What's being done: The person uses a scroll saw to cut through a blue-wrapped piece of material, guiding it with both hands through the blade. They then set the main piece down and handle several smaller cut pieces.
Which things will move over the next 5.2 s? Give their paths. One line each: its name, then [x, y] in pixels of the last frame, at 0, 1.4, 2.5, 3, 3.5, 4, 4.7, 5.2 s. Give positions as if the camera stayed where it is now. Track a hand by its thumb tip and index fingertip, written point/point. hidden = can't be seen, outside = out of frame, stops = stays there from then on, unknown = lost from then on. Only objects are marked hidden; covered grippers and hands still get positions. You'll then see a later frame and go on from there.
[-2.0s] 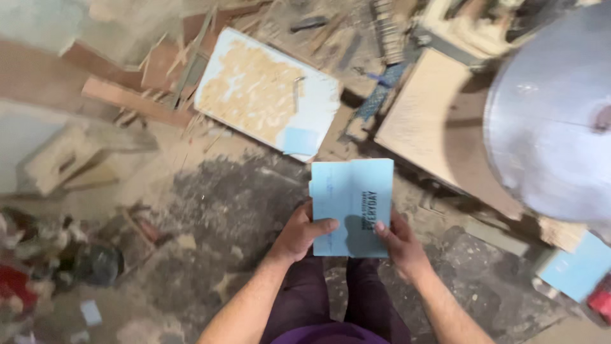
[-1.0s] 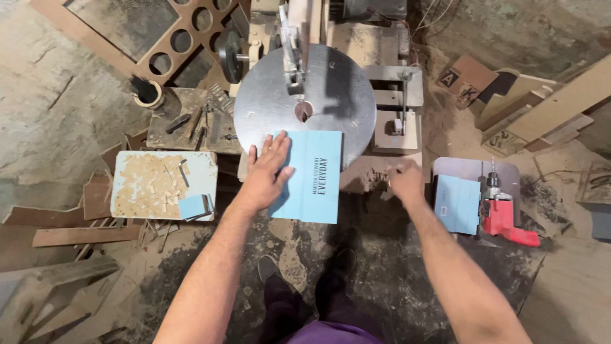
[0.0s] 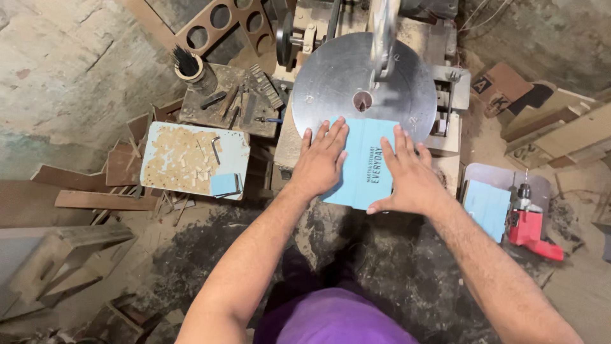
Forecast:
light blue wrapped board printed Martha Stewart Everyday: [362, 163] [368, 150] [366, 148] stops
left hand: [346, 153]/[347, 122] [353, 140]/[351, 112] [352, 137]/[350, 108] [353, 136]/[350, 109] stops
right hand: [373, 214]/[386, 137] [385, 144]/[392, 115] [384, 138]/[392, 114] [384, 138]/[391, 114] [384, 139]/[394, 114] [385, 137]/[393, 113] [386, 135]/[393, 110] [387, 134]/[394, 108]

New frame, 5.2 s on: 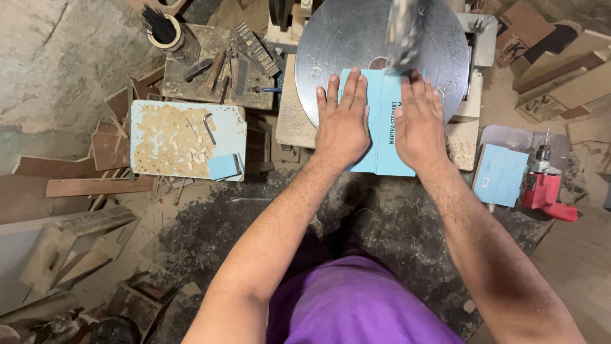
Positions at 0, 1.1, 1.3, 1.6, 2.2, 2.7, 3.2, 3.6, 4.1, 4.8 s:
light blue wrapped board printed Martha Stewart Everyday: [380, 121] [380, 121] [380, 120] [379, 119] [379, 117] [378, 115] [378, 114] [378, 112] [379, 110] [381, 106]
left hand: [365, 109]/[360, 77] [365, 111]/[357, 79] [366, 110]/[359, 77] [366, 109]/[360, 76] [366, 106]/[360, 74] [365, 104]/[361, 71] [364, 103]/[362, 69] [364, 101]/[362, 66] [364, 99]/[361, 65] [365, 94]/[363, 60]
right hand: [399, 109]/[408, 78] [400, 107]/[404, 76] [399, 109]/[405, 77] [400, 108]/[408, 77] [400, 104]/[408, 73] [399, 104]/[407, 73] [399, 103]/[407, 71] [398, 102]/[408, 68] [399, 100]/[407, 67] [400, 95]/[409, 63]

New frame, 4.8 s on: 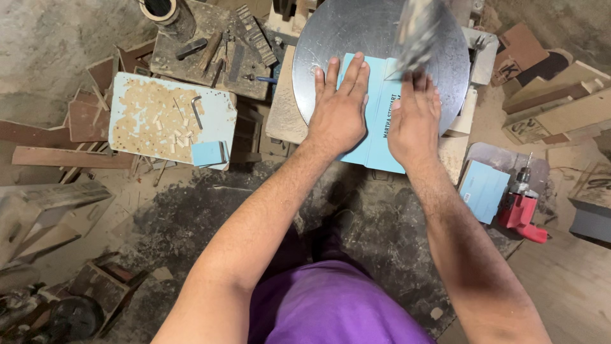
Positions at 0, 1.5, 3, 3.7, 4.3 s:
light blue wrapped board printed Martha Stewart Everyday: [377, 112] [377, 106] [381, 96] [384, 91] [384, 87]
left hand: [363, 99]/[364, 64] [364, 93]/[366, 57] [370, 78]/[368, 44] [372, 76]/[373, 40] [372, 73]/[373, 37]
right hand: [397, 104]/[409, 72] [397, 98]/[404, 74] [405, 85]/[417, 53] stops

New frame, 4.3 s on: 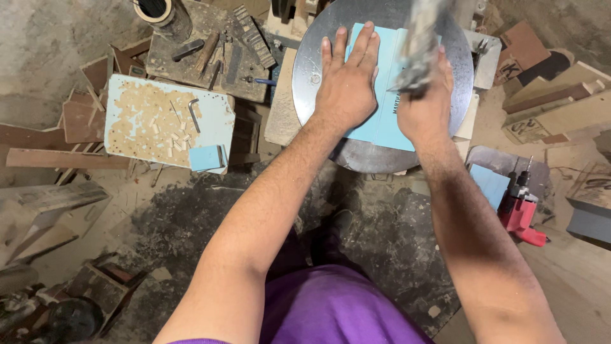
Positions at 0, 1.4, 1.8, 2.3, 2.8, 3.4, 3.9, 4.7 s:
light blue wrapped board printed Martha Stewart Everyday: [384, 86] [387, 78] [389, 76] [388, 74] [388, 69] [389, 67] [388, 58] [390, 55]
left hand: [372, 71]/[373, 35] [375, 63]/[377, 26] [376, 61]/[378, 23] [375, 59]/[377, 22] [376, 54]/[376, 18] [378, 51]/[378, 14] [377, 46]/[377, 8] [380, 37]/outside
right hand: [409, 83]/[420, 55] [409, 72]/[432, 45] [408, 83]/[417, 56] [408, 69]/[443, 30] [403, 82]/[407, 70] [423, 56]/[437, 31] [414, 46]/[425, 24] [420, 46]/[439, 31]

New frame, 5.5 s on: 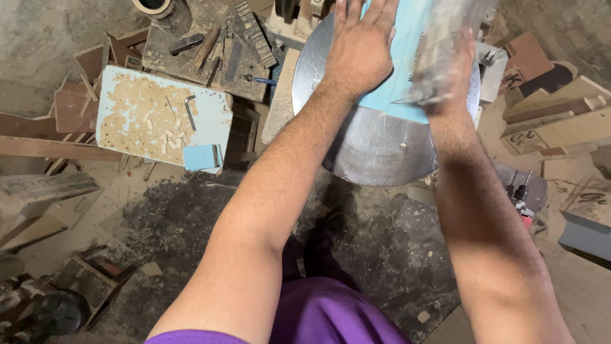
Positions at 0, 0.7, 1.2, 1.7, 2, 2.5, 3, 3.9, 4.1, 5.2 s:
light blue wrapped board printed Martha Stewart Everyday: [400, 47] [401, 46] [402, 44] [402, 44] [395, 63] [379, 141] [378, 145] [379, 144] [383, 143] [379, 132]
left hand: [390, 32]/outside [391, 28]/outside [392, 25]/outside [391, 27]/outside [387, 47]/[388, 7] [364, 131]/[365, 95] [364, 133]/[365, 99] [357, 196]/[374, 162] [373, 202]/[388, 162] [359, 109]/[363, 75]
right hand: [448, 38]/[453, 30] [457, 28]/[463, 9] [461, 27]/[457, 16] [457, 27]/[459, 9] [418, 67]/[425, 44] [399, 132]/[411, 102] [396, 137]/[409, 107] [399, 136]/[411, 106] [402, 133]/[413, 102] [401, 117]/[416, 86]

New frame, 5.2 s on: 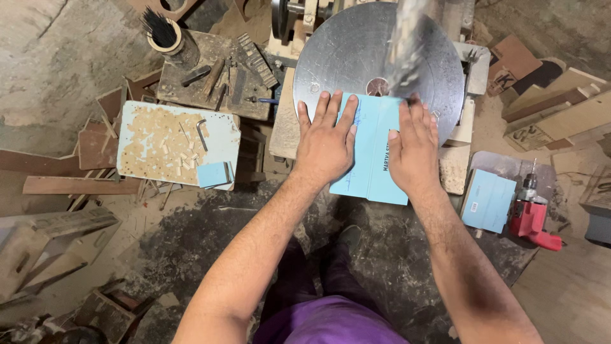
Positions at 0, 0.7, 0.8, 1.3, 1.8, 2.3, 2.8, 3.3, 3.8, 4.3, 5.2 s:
left hand: [352, 128]/[353, 97] [353, 126]/[352, 93] [353, 126]/[352, 93] [354, 129]/[350, 96] [363, 128]/[358, 93] [363, 127]/[358, 93] [362, 126]/[356, 91] [361, 125]/[357, 90] [361, 122]/[360, 87] stops
right hand: [394, 132]/[405, 102] [393, 130]/[405, 101] [392, 130]/[405, 101] [394, 128]/[403, 98] [394, 126]/[402, 96] [394, 126]/[403, 97] [393, 123]/[401, 94] [394, 122]/[402, 94] [394, 122]/[404, 93] [393, 122]/[403, 94] [395, 121]/[404, 89]

